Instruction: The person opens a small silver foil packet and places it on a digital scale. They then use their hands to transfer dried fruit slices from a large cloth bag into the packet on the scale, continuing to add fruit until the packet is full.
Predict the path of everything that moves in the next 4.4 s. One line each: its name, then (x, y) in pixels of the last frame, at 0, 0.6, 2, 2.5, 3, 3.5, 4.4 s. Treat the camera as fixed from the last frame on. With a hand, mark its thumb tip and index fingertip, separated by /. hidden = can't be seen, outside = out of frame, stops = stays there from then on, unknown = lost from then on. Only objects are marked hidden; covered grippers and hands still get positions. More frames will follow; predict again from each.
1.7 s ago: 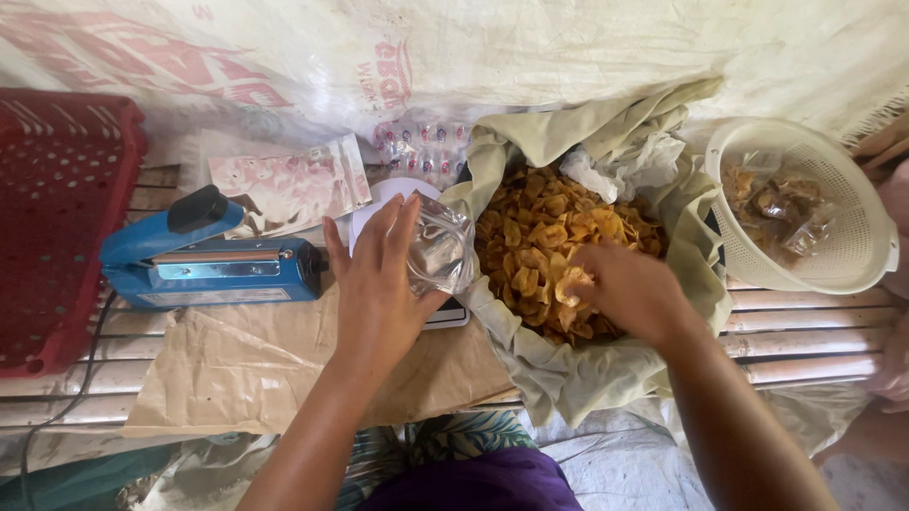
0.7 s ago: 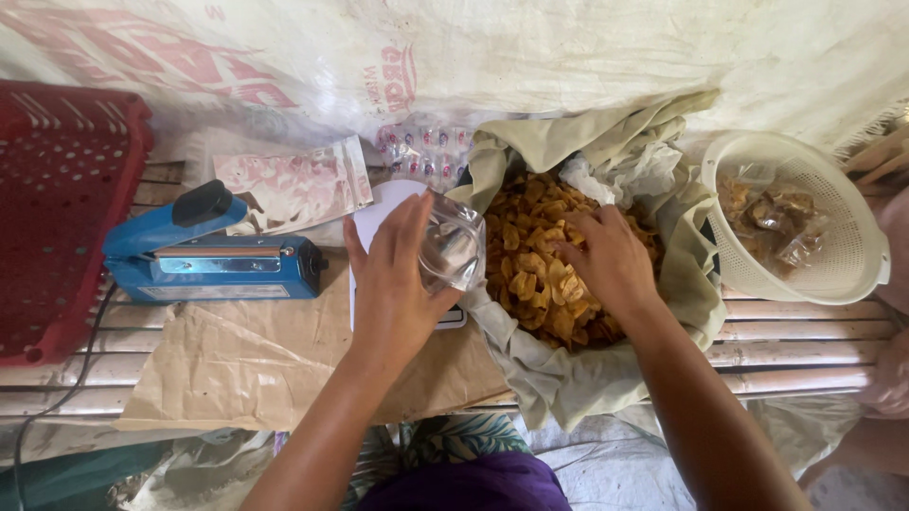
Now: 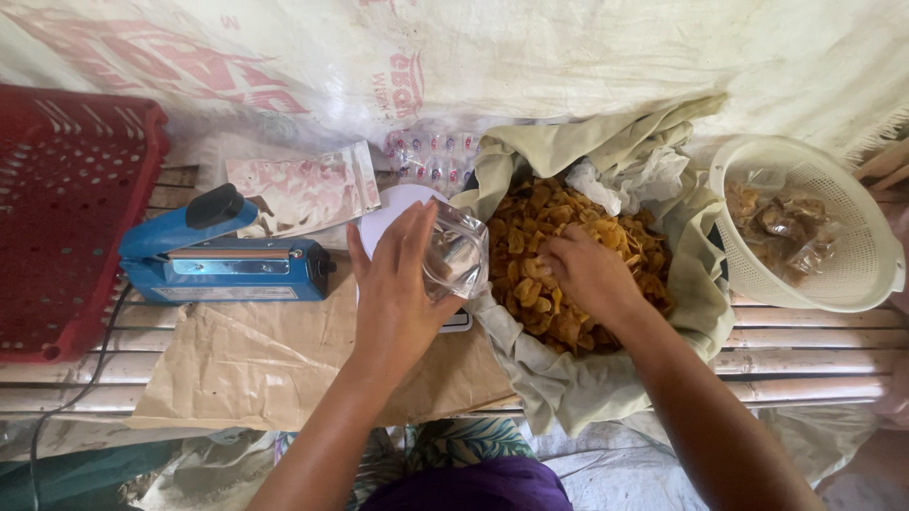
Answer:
silver foil packet: (454, 251) (478, 251) (458, 244) (461, 250) (475, 252) (449, 241) (461, 246)
golden dried fruit slice: hidden hidden hidden (559, 242) (515, 227) hidden hidden
left hand: (464, 295)/(429, 204) (476, 300)/(453, 205) (464, 287)/(432, 197) (463, 296)/(436, 204) (474, 298)/(451, 204) (459, 281)/(420, 193) (468, 293)/(436, 202)
right hand: (547, 261)/(544, 253) (523, 230)/(503, 210) (571, 250)/(573, 230) (559, 241)/(558, 236) (530, 218)/(513, 202) (530, 245)/(543, 241) (535, 254)/(541, 237)

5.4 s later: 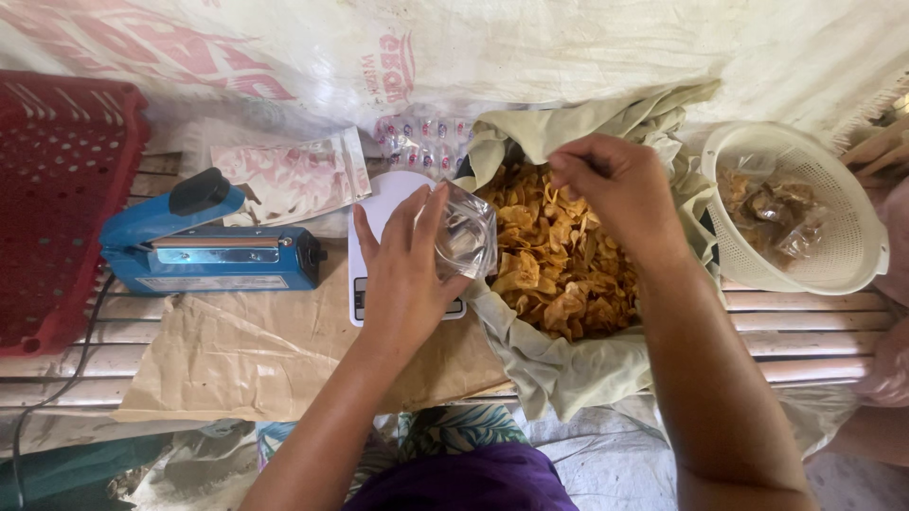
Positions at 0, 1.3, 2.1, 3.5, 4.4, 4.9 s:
left hand: (468, 281)/(440, 186) (467, 268)/(432, 181) (474, 290)/(452, 197) (471, 282)/(441, 190) (469, 277)/(423, 191) (467, 271)/(417, 189)
right hand: (556, 166)/(553, 163) (562, 322)/(547, 298) (523, 231)/(516, 226) (562, 286)/(568, 289) (527, 260)/(520, 237) (594, 238)/(586, 225)

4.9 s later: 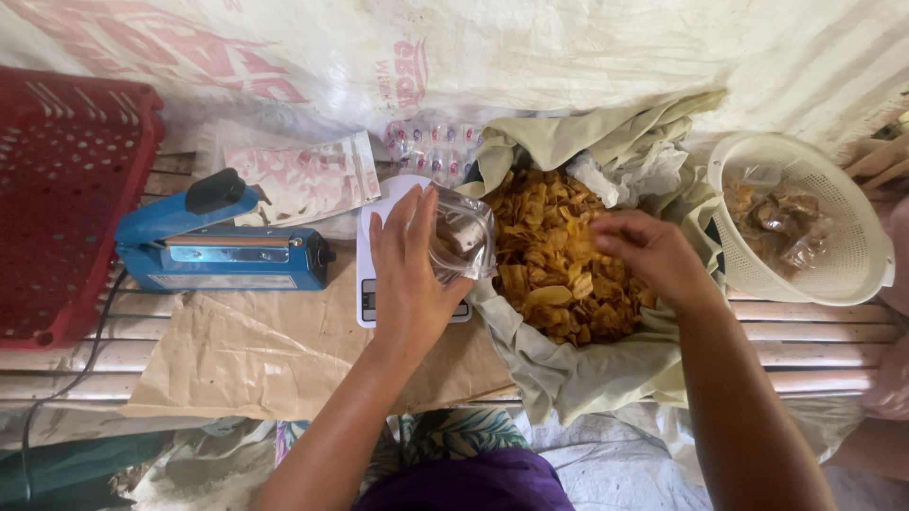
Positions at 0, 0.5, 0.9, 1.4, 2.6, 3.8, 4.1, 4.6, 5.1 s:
silver foil packet: (460, 236) (457, 234) (454, 237) (456, 241) (451, 259) (462, 248) (465, 247) (479, 247) (471, 237)
left hand: (474, 272)/(428, 189) (468, 275)/(426, 190) (467, 276)/(422, 194) (465, 280)/(426, 195) (465, 297)/(425, 211) (469, 292)/(433, 205) (474, 290)/(439, 203) (484, 289)/(455, 200) (477, 280)/(445, 190)
right hand: (600, 242)/(593, 229) (602, 236)/(594, 223) (554, 313)/(543, 295) (591, 281)/(594, 269) (585, 340)/(603, 282) (552, 259)/(549, 228) (563, 220)/(571, 208) (577, 202)/(568, 187) (576, 209)/(566, 199)

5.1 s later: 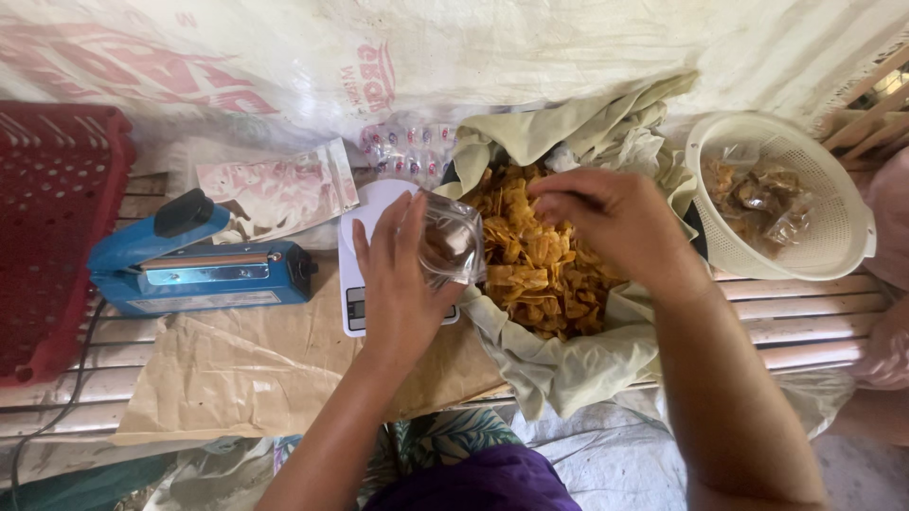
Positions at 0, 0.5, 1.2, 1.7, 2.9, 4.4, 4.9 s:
right hand: (553, 207)/(543, 197) (582, 307)/(588, 268) (618, 282)/(610, 244) (559, 340)/(586, 274) (535, 232)/(546, 193) (533, 313)/(501, 289) (590, 254)/(572, 233)

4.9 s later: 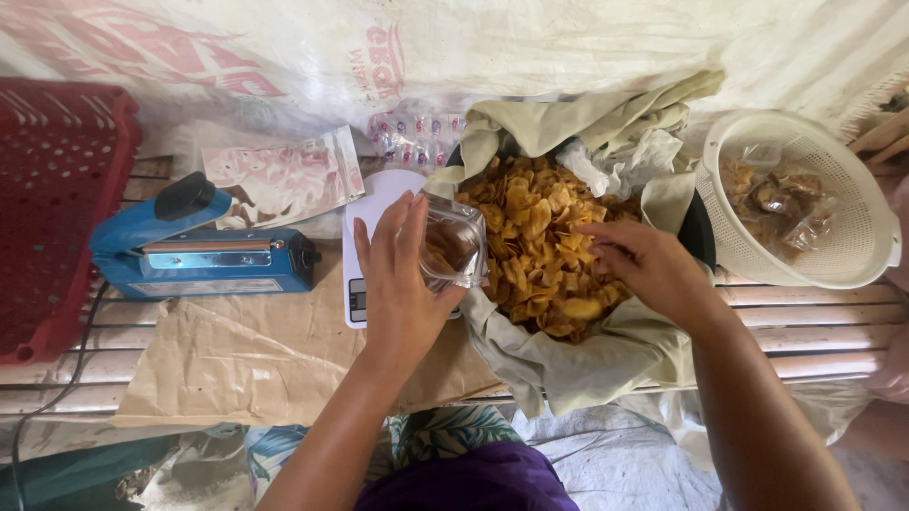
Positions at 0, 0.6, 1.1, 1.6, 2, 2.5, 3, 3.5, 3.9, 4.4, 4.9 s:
silver foil packet: (452, 243) (459, 247) (478, 260) (464, 244) (466, 247) (469, 247) (480, 248) (468, 244) (472, 247) (478, 254) (481, 250)
long dried fruit slice: (579, 307) (588, 312) (490, 239) hidden hidden hidden hidden hidden hidden hidden hidden
left hand: (466, 279)/(420, 202) (471, 287)/(426, 205) (482, 299)/(454, 211) (498, 295)/(426, 201) (488, 292)/(432, 204) (484, 289)/(434, 203) (492, 293)/(449, 209) (485, 285)/(433, 203) (485, 288)/(439, 205) (490, 297)/(447, 212) (492, 292)/(450, 211)
right hand: (598, 254)/(580, 232) (599, 310)/(593, 308) (518, 238)/(498, 221) (535, 324)/(514, 301) (600, 251)/(595, 231) (531, 282)/(532, 254) (579, 210)/(557, 193) (535, 303)/(524, 287) (560, 278)/(556, 270) (537, 243)/(535, 231) (555, 250)/(549, 247)

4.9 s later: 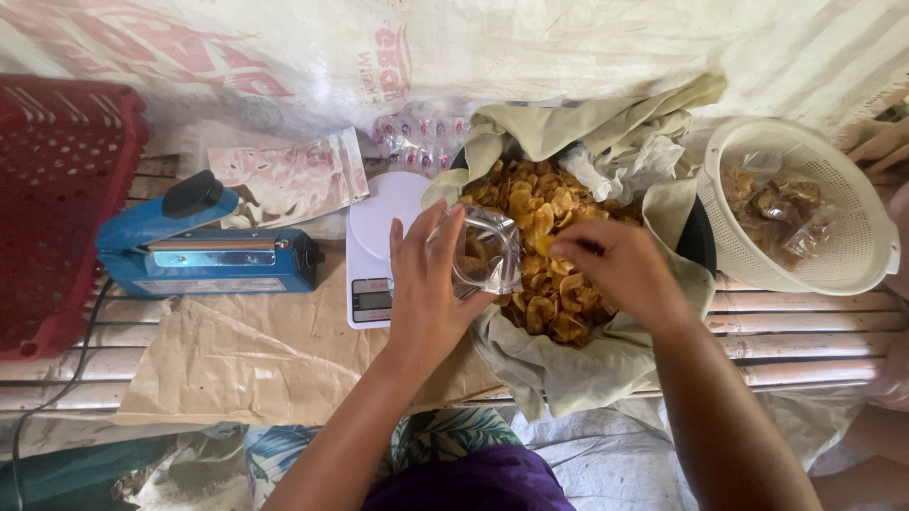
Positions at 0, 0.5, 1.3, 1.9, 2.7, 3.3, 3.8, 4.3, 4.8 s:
left hand: (496, 293)/(456, 211) (492, 292)/(449, 207) (496, 299)/(452, 209) (491, 290)/(447, 207) (494, 295)/(452, 211) (509, 300)/(447, 209) (513, 295)/(448, 211) (513, 299)/(478, 214) (508, 296)/(463, 213)
right hand: (558, 252)/(552, 250) (539, 297)/(555, 294) (548, 215)/(544, 198) (609, 251)/(596, 244) (573, 251)/(588, 232) (532, 223)/(529, 192) (581, 273)/(588, 264) (566, 215)/(558, 193) (566, 271)/(571, 266)

